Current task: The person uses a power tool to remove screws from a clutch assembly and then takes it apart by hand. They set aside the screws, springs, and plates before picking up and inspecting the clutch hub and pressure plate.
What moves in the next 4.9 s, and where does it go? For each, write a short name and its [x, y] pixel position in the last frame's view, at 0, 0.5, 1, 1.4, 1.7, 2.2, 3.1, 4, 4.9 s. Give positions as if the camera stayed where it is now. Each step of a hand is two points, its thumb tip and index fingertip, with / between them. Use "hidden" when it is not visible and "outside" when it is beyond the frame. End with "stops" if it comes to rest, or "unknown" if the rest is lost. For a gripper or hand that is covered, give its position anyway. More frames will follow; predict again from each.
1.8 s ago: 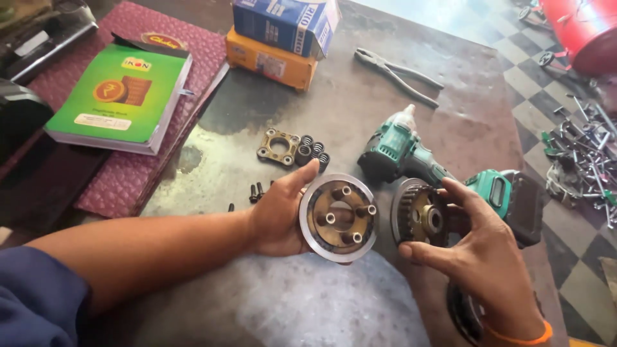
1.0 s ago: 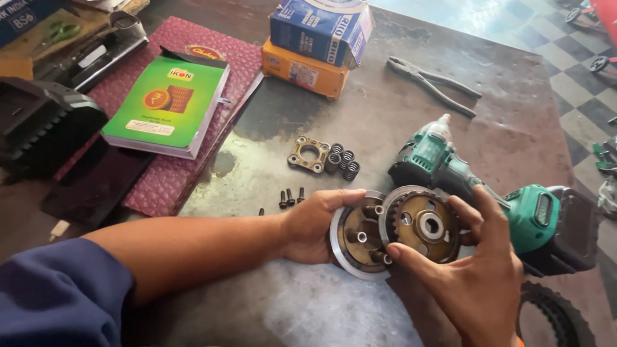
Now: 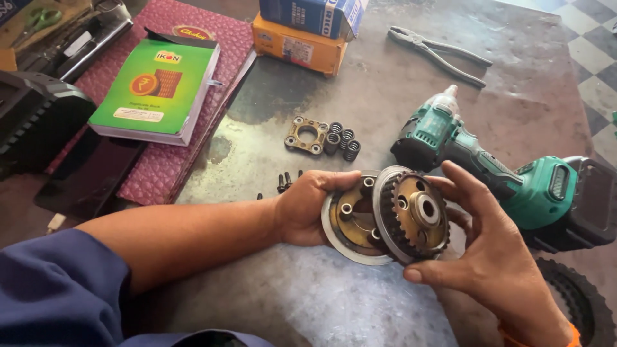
clutch pressure plate with four posts: [364, 219] [371, 223] [365, 222] [368, 228] [369, 230] [370, 232] [369, 228] [380, 231] [381, 225]
toothed round clutch hub: [413, 214] [406, 216] [388, 214] [387, 223] [385, 226] [385, 228] [392, 227] [516, 198] [501, 202]
left hand: [357, 174]/[390, 194] [363, 172]/[395, 198] [358, 161]/[397, 197] [361, 161]/[398, 207] [363, 161]/[399, 208] [365, 165]/[398, 210] [361, 162]/[400, 202] [356, 160]/[397, 203] [353, 156]/[399, 199]
right hand: [407, 272]/[446, 164] [392, 268]/[463, 162] [375, 270]/[441, 167] [384, 284]/[436, 167] [387, 288]/[431, 170] [388, 288]/[428, 172] [386, 279]/[448, 170] [484, 248]/[492, 207] [462, 240]/[534, 163]

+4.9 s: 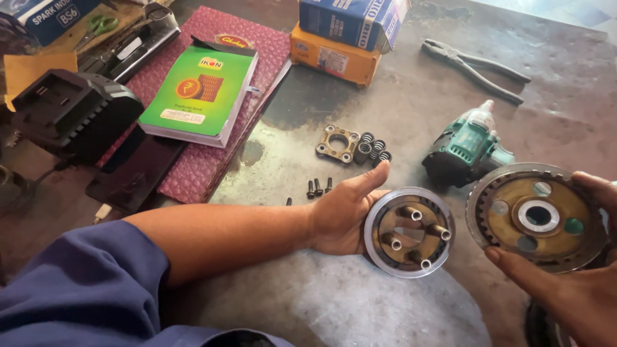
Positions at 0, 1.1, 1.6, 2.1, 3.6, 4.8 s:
toothed round clutch hub: [538, 217] [527, 213] [520, 209] [489, 213] [497, 222] [515, 212]
right hand: [493, 253]/[575, 179] [484, 247]/[611, 166] [479, 253]/outside [458, 259]/outside [517, 223]/[497, 194] [558, 195]/[504, 185]

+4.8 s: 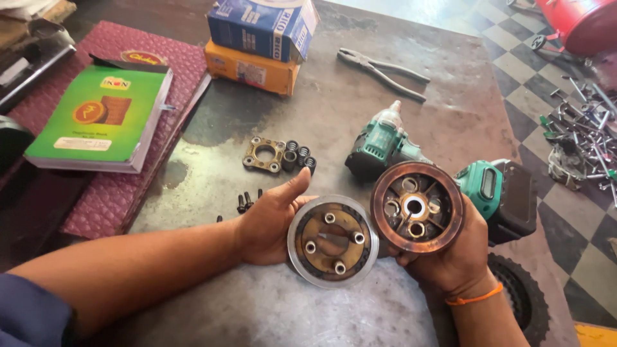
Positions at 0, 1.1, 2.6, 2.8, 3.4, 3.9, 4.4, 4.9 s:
toothed round clutch hub: [416, 207] [413, 213] [413, 213] [414, 213] [411, 213] [410, 214] [433, 212] [403, 248]
left hand: [308, 169]/[353, 214] [308, 170]/[352, 215] [310, 169]/[356, 219] [310, 170]/[355, 220] [310, 170]/[353, 220] [312, 170]/[356, 222] [323, 198]/[351, 227] [325, 195]/[354, 225]
right hand: [446, 188]/[405, 184] [451, 188]/[410, 182] [449, 189]/[409, 185] [447, 189]/[408, 185] [443, 187]/[406, 186] [467, 179]/[412, 181] [472, 188]/[444, 192] [428, 214]/[430, 214]

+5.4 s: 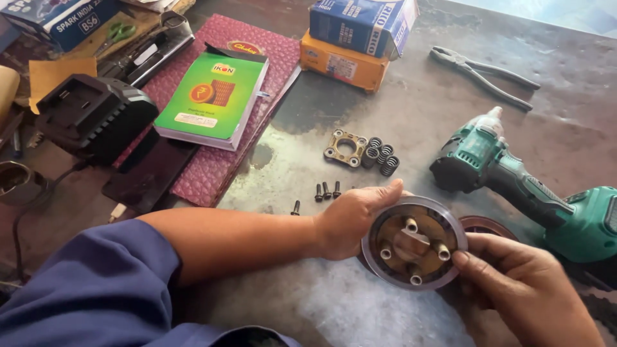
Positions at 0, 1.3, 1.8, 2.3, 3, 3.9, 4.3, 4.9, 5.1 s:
clutch pressure plate with four posts: [415, 243] [426, 233] [426, 234] [421, 239] [405, 213] [395, 238] [408, 262] [403, 258] [402, 260]
toothed round clutch hub: [485, 241] [485, 241] [485, 241] [485, 241] [485, 241] [520, 237] [469, 241] [506, 237] [505, 235]
left hand: [396, 181]/[429, 209] [395, 197]/[409, 183] [391, 194]/[406, 183] [392, 180]/[411, 178] [370, 157]/[414, 186] [391, 179]/[409, 211] [416, 207]/[418, 220] [410, 220]/[409, 202] [412, 222]/[412, 199]
right hand: [461, 255]/[452, 241] [486, 239]/[476, 220] [483, 237]/[474, 218] [478, 249]/[462, 224] [449, 257]/[454, 232] [465, 276]/[558, 188] [430, 288]/[495, 187] [616, 231]/[463, 197] [614, 235]/[476, 190]

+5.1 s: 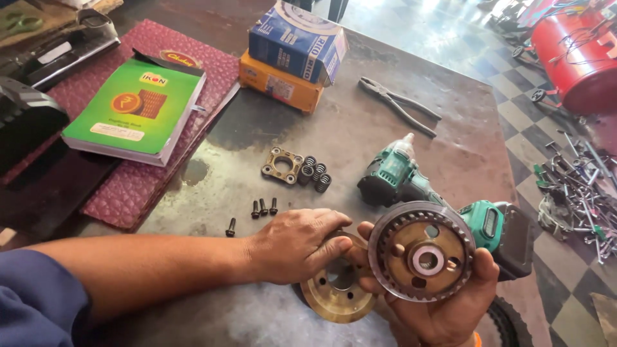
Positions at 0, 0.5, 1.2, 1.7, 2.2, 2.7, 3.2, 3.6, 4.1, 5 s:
toothed round clutch hub: [421, 252] [422, 247] [417, 245] [421, 248] [423, 254] [394, 254] [375, 243] stops
left hand: [347, 242]/[346, 220] [348, 243]/[350, 218] [348, 244]/[351, 213] [351, 278]/[373, 232] [355, 286]/[376, 243] [351, 272]/[354, 244] [334, 230]/[344, 235] [328, 216]/[341, 224] [330, 220]/[341, 225] [333, 229]/[344, 229]
right hand: [494, 248]/[399, 213] [488, 238]/[404, 205] [479, 234]/[396, 206] [486, 240]/[408, 209] [490, 248]/[412, 215] [352, 302]/[445, 209] [358, 300]/[428, 208] [383, 292]/[431, 195] [383, 286]/[420, 198] [385, 279]/[424, 196]

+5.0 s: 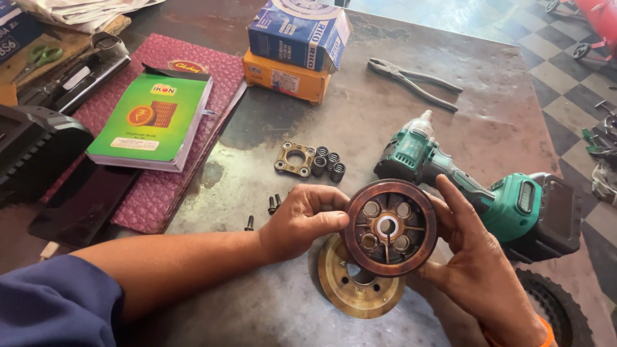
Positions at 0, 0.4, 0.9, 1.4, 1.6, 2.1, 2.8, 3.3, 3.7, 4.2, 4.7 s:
clutch pressure plate with four posts: [362, 274] [362, 274] [362, 274] [362, 274] [362, 274] [362, 274] [362, 274] [367, 271] [362, 235] [358, 244] [356, 245]
toothed round clutch hub: [389, 227] [389, 229] [390, 228] [392, 233] [393, 234] [393, 236] [394, 237] [436, 207] [423, 230] [421, 241] [419, 241]
left hand: [343, 219]/[356, 218] [344, 220]/[356, 219] [345, 223]/[356, 219] [345, 230]/[355, 225] [346, 232]/[355, 226] [347, 234]/[356, 229] [345, 220]/[352, 221] [349, 321]/[384, 267] [354, 217]/[361, 219] [344, 198]/[359, 223] [338, 191]/[359, 220]
right hand: [403, 267]/[438, 175] [404, 266]/[439, 176] [408, 264]/[440, 179] [408, 267]/[436, 179] [409, 269]/[436, 179] [410, 270]/[428, 188] [416, 292]/[414, 226] [480, 200]/[454, 236] [460, 205]/[452, 260] [441, 220]/[452, 263] [438, 227]/[466, 266]

